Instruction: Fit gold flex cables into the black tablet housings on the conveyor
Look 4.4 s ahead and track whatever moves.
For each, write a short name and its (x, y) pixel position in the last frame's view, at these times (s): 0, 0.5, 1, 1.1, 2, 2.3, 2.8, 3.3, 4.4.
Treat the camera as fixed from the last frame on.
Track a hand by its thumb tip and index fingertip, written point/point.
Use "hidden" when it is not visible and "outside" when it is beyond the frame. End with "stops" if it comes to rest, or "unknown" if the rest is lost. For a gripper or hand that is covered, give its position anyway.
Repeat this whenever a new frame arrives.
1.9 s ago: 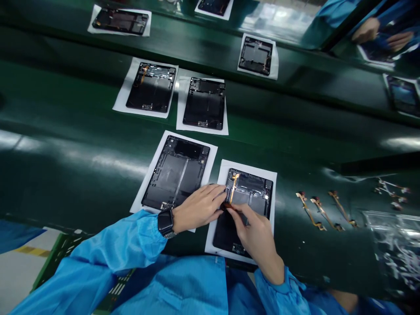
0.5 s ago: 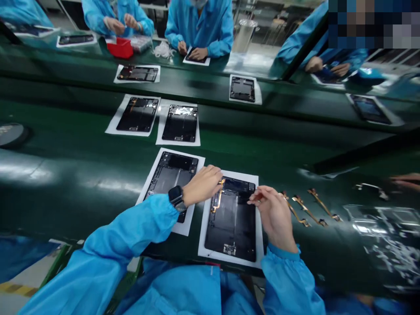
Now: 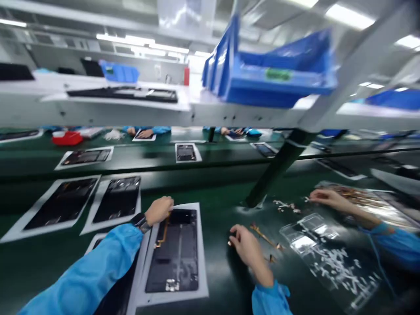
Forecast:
black tablet housing on white sheet: (174, 249) (171, 189) (158, 193) stops
black tablet housing on white sheet: (119, 199) (119, 199) (110, 198) (108, 199) (173, 278) (188, 292) (192, 294) stops
gold flex cable: (164, 233) (162, 184) (145, 190) stops
gold flex cable: (233, 245) (235, 238) (224, 259) (225, 259) (245, 270) outside (178, 280) (169, 258) (172, 255)
left hand: (171, 206)/(170, 209) (166, 173)/(164, 175) (104, 223)/(106, 220) (108, 221)/(109, 218) outside outside outside/(172, 282) (161, 277)/(165, 273) (166, 281)/(172, 275)
right hand: (234, 234)/(231, 231) (234, 227)/(234, 223) (222, 240)/(222, 240) (222, 241)/(222, 239) (248, 247)/(248, 245) (238, 306)/(242, 305) (171, 266)/(173, 266) (172, 241)/(171, 243) (172, 240)/(176, 234)

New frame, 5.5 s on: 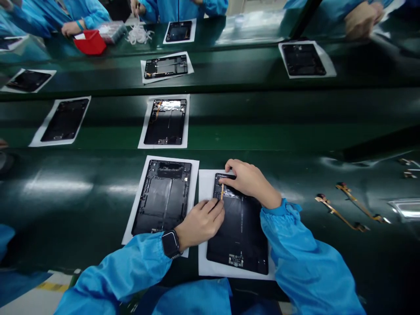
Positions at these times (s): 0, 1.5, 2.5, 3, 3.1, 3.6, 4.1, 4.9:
left hand: (222, 216)/(224, 210) (221, 216)/(224, 210) (214, 235)/(219, 221) (210, 232)/(217, 219) stops
right hand: (222, 180)/(228, 173) (222, 180)/(228, 172) (232, 206)/(232, 209) (221, 217)/(220, 217) (220, 216)/(217, 215) (220, 221)/(216, 216) (217, 216)/(215, 215) (216, 216)/(214, 215)

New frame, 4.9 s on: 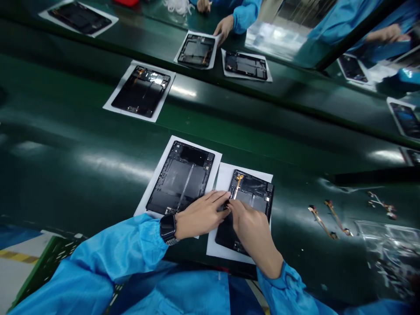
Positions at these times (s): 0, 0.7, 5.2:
black tablet housing on white sheet: (245, 214) (239, 214) (246, 105)
black tablet housing on white sheet: (181, 179) (181, 179) (255, 207)
gold flex cable: (236, 192) (274, 206) (219, 90)
gold flex cable: (321, 222) (316, 213) (305, 210)
left hand: (224, 217)/(229, 211) (245, 172)/(247, 170) (234, 185)/(236, 184)
right hand: (233, 206)/(229, 205) (322, 208)/(317, 210) (338, 225)/(318, 210)

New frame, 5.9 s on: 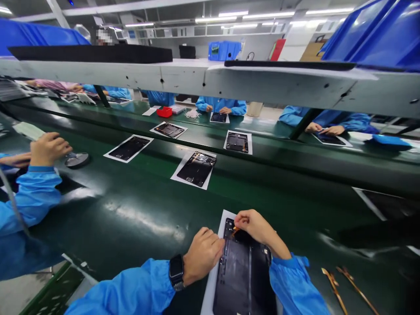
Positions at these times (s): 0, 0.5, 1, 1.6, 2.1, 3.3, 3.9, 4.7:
left hand: (223, 243)/(222, 247) (230, 247)/(230, 251) (231, 248)/(233, 250) (231, 254)/(235, 252) (229, 255)/(235, 254) (229, 261)/(234, 249) (222, 275)/(229, 262) (215, 278)/(220, 266)
right hand: (236, 223)/(235, 226) (232, 224)/(232, 218) (232, 227)/(231, 216) (232, 225)/(233, 211) (234, 225)/(234, 212) (248, 228)/(238, 231) (245, 253)/(242, 252) (230, 260)/(228, 258)

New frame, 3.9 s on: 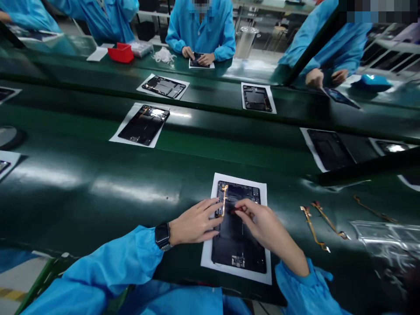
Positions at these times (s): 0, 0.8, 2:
left hand: (218, 232)/(223, 220) (211, 236)/(214, 226) (210, 232)/(214, 226)
right hand: (239, 211)/(235, 210) (224, 219)/(221, 217) (227, 219)/(225, 219)

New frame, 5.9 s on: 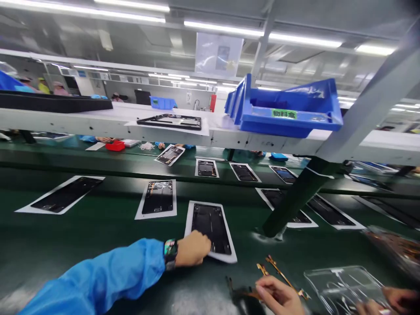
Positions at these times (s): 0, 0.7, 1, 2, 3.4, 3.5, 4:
black tablet housing on white sheet: (211, 228) (187, 308) stops
gold flex cable: (243, 291) (161, 293) (166, 262) (169, 260) (173, 254) stops
left hand: (202, 255)/(203, 253) outside/(170, 284) (161, 285)/(170, 276) (168, 284)/(175, 276) (167, 285)/(173, 282) stops
right hand: (256, 288)/(255, 292) (182, 282)/(182, 286) (177, 248)/(177, 252) (178, 252)/(180, 241) stops

